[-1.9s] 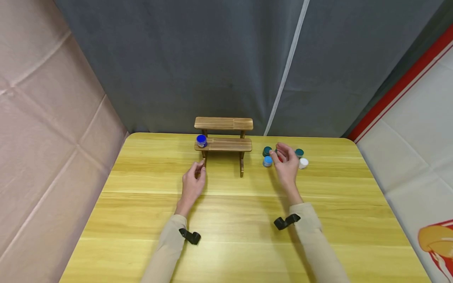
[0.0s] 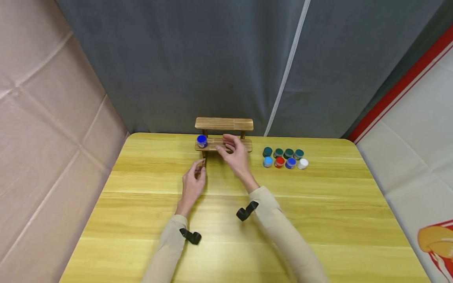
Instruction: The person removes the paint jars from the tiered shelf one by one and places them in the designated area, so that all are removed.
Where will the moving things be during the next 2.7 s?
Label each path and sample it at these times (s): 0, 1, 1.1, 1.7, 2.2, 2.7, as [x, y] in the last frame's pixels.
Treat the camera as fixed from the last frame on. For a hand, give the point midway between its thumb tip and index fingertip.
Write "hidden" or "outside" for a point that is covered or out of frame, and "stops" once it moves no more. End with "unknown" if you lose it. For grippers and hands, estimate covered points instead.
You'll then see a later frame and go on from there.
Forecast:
dark blue-lidded paint jar: [202, 141] [202, 141] [202, 141] [212, 140] [224, 140] [237, 142]
right hand: [220, 141] [200, 139] [200, 139] [209, 138] [222, 138] [236, 140]

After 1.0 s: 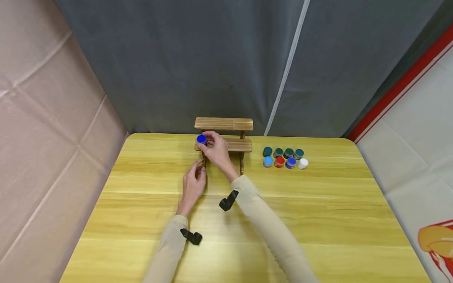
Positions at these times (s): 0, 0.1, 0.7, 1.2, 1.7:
dark blue-lidded paint jar: [202, 141] [202, 141] [211, 140] [224, 140] [237, 142]
right hand: [200, 139] [200, 140] [209, 138] [222, 138] [236, 140]

